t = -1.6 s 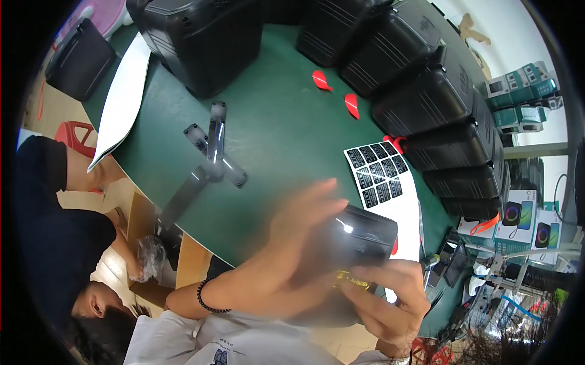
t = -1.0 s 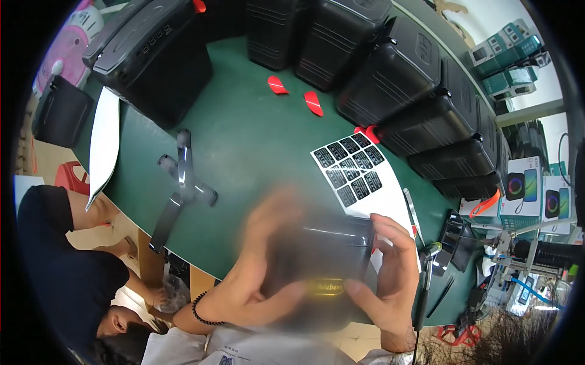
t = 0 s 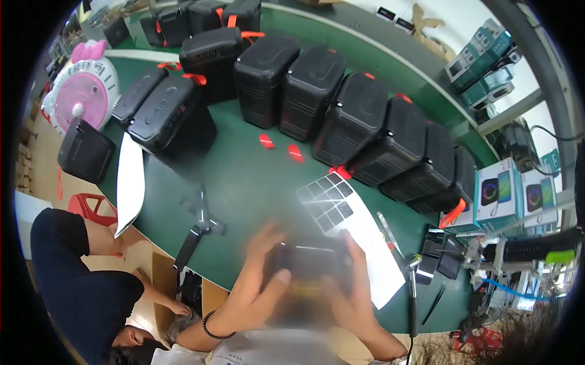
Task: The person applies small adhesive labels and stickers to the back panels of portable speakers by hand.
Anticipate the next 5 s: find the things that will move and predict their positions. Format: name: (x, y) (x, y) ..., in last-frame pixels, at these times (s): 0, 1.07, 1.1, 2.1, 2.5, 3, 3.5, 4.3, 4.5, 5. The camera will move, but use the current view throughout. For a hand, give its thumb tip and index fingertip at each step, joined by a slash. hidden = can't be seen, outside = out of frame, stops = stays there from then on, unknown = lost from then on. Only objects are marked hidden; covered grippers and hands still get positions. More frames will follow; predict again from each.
black portable speaker: (307, 278) (286, 268) stops
white sheet of black labels: (352, 228) (378, 277) (378, 286) (376, 324) (336, 329) (303, 325) (302, 327) (293, 333) stops
left hand: (296, 292)/(281, 235) (342, 359)/(331, 349) (352, 358)/(349, 344) (359, 335)/(377, 334) (333, 336)/(326, 313) (299, 335)/(288, 315) (298, 335)/(288, 314) (295, 341)/(284, 321) stops
right hand: (315, 288)/(350, 237) (402, 279)/(424, 248) (402, 293)/(424, 267) (380, 330)/(391, 331) (369, 340)/(379, 345) (342, 272)/(311, 261) (304, 268)/(319, 234) (308, 269)/(322, 237) (307, 269)/(322, 236) (312, 267)/(322, 233)

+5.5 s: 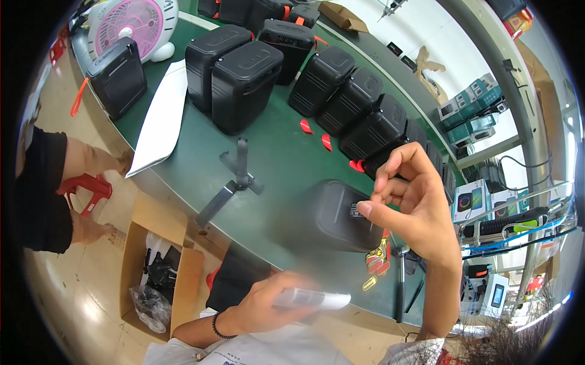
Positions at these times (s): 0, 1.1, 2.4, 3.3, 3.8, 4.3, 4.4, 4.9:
black portable speaker: (335, 217) (335, 217) (342, 219) (373, 235) (114, 103) (126, 89) (133, 84) (129, 91)
white sheet of black labels: (313, 299) (317, 298) (321, 301) (437, 271) (437, 271) (437, 271) (437, 271) (425, 248)
left hand: (311, 309)/(309, 285) (310, 310)/(310, 283) (273, 271)/(259, 239) (329, 285)/(315, 202) (113, 117)/(91, 61) (129, 94)/(117, 57) (132, 102)/(113, 66) (252, 162)/(236, 111)
right hand: (364, 207)/(387, 172) (358, 213)/(378, 182) (336, 260)/(357, 200) (381, 273)/(390, 240) (325, 250)/(323, 230) (353, 271)/(370, 255) (349, 271)/(371, 252) (388, 277)/(393, 267)

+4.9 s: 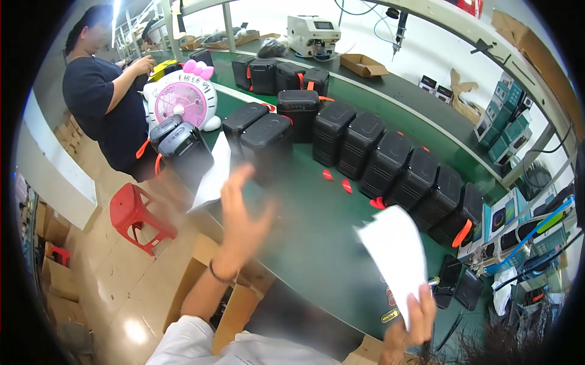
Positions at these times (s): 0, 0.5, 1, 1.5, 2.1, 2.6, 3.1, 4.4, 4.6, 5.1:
black portable speaker: (267, 144) (268, 141) (327, 262) (338, 276) (335, 280) (335, 280) (335, 280) (335, 274) (335, 275) (342, 277)
white sheet of black labels: (399, 258) (432, 285) (433, 293) stops
left hand: (271, 202)/(253, 166) (272, 160)/(263, 125) (315, 237)/(310, 203) (248, 247)/(244, 228) (344, 277)/(343, 259) (318, 240)/(334, 228) (321, 242)/(337, 241) (310, 255)/(324, 254) (308, 254)/(325, 254) (301, 244)/(312, 228)
right hand: (407, 305)/(409, 294) (395, 335)/(417, 315) (332, 313)/(370, 280) (323, 318)/(354, 280) (349, 280)/(356, 263) (369, 244)/(364, 241) (364, 251)/(364, 243) (359, 265)/(348, 250) (360, 269)/(348, 252) (412, 290)/(418, 275)

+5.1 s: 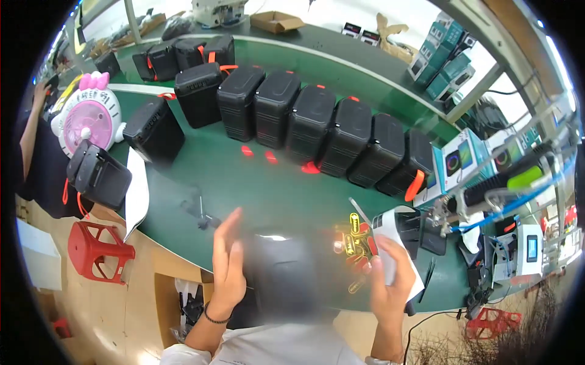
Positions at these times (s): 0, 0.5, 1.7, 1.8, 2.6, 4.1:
left hand: (238, 242)/(246, 219) (297, 287)/(282, 238) (310, 330)/(313, 321) (310, 331)/(312, 322) (302, 330)/(303, 319) (248, 146)/(253, 137)
right hand: (374, 259)/(376, 242) (346, 287)/(356, 272) (314, 328)/(319, 318) (314, 328)/(319, 318) (310, 327)/(313, 318) (343, 282)/(357, 262)

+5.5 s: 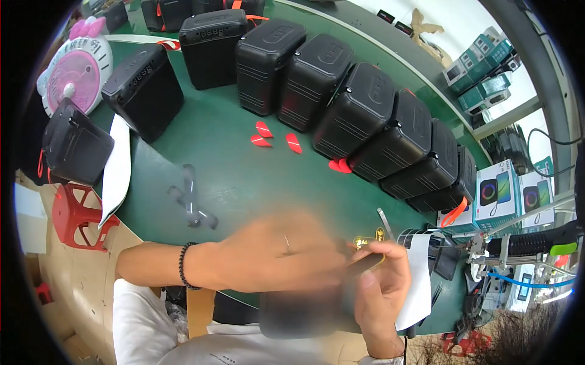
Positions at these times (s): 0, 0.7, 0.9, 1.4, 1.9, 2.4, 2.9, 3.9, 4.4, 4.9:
black portable speaker: (303, 297) (303, 297) (303, 297) (303, 297) (303, 297) (302, 288) (310, 286) (307, 275) (329, 211) (329, 211)
white sheet of black labels: (418, 274) (418, 274) (418, 274) (418, 274) (418, 274) (418, 274) (418, 274) (410, 275) (391, 326) (334, 325)
gold oval logo badge: (366, 263) (347, 260) (350, 264) (318, 301) (318, 301) (310, 298) (311, 300) hidden hidden hidden
left hand: (326, 275)/(338, 260) (323, 267)/(320, 260) (320, 257)/(316, 246) (309, 257)/(313, 237) (309, 263)/(313, 234) (292, 305)/(317, 237) (293, 305)/(324, 234) (277, 309)/(294, 256) (328, 303)/(342, 194) (335, 337)/(354, 312)
right hand: (354, 279)/(373, 244) (357, 274)/(353, 269) (362, 273)/(358, 270) (327, 319)/(316, 307) (330, 318)/(315, 304) (328, 306)/(333, 283) (321, 301)/(352, 239) (412, 255)/(431, 234) (406, 341)/(440, 311) (352, 335)/(369, 325)

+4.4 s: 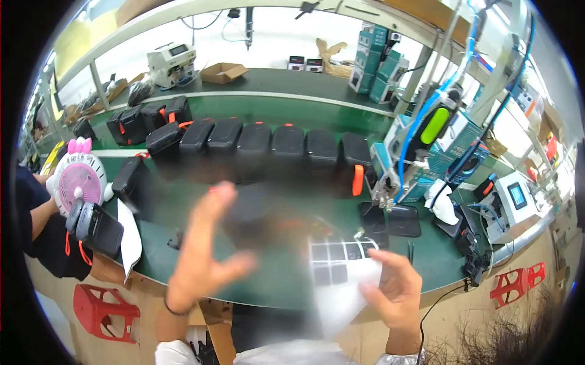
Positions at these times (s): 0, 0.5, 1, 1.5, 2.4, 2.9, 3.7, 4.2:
black portable speaker: (251, 217) (251, 217) (251, 217) (251, 217) (251, 217) (251, 217) (262, 210) (305, 213)
white sheet of black labels: (343, 283) (284, 294) (278, 297) (263, 287) (264, 296) (265, 296) (264, 291) (233, 233)
left hand: (256, 261)/(229, 193) (293, 303)/(291, 274) (287, 291)/(283, 267) (261, 273)/(257, 256) (269, 284)/(263, 265) (268, 283)/(261, 263) (254, 273)/(242, 249) (259, 275)/(223, 215)
right hand: (360, 289)/(370, 250) (304, 296)/(297, 274) (301, 284)/(295, 277) (284, 206)/(269, 197) (259, 198)/(266, 176) (274, 190)/(283, 171) (264, 230)/(277, 179) (354, 243)/(335, 216)

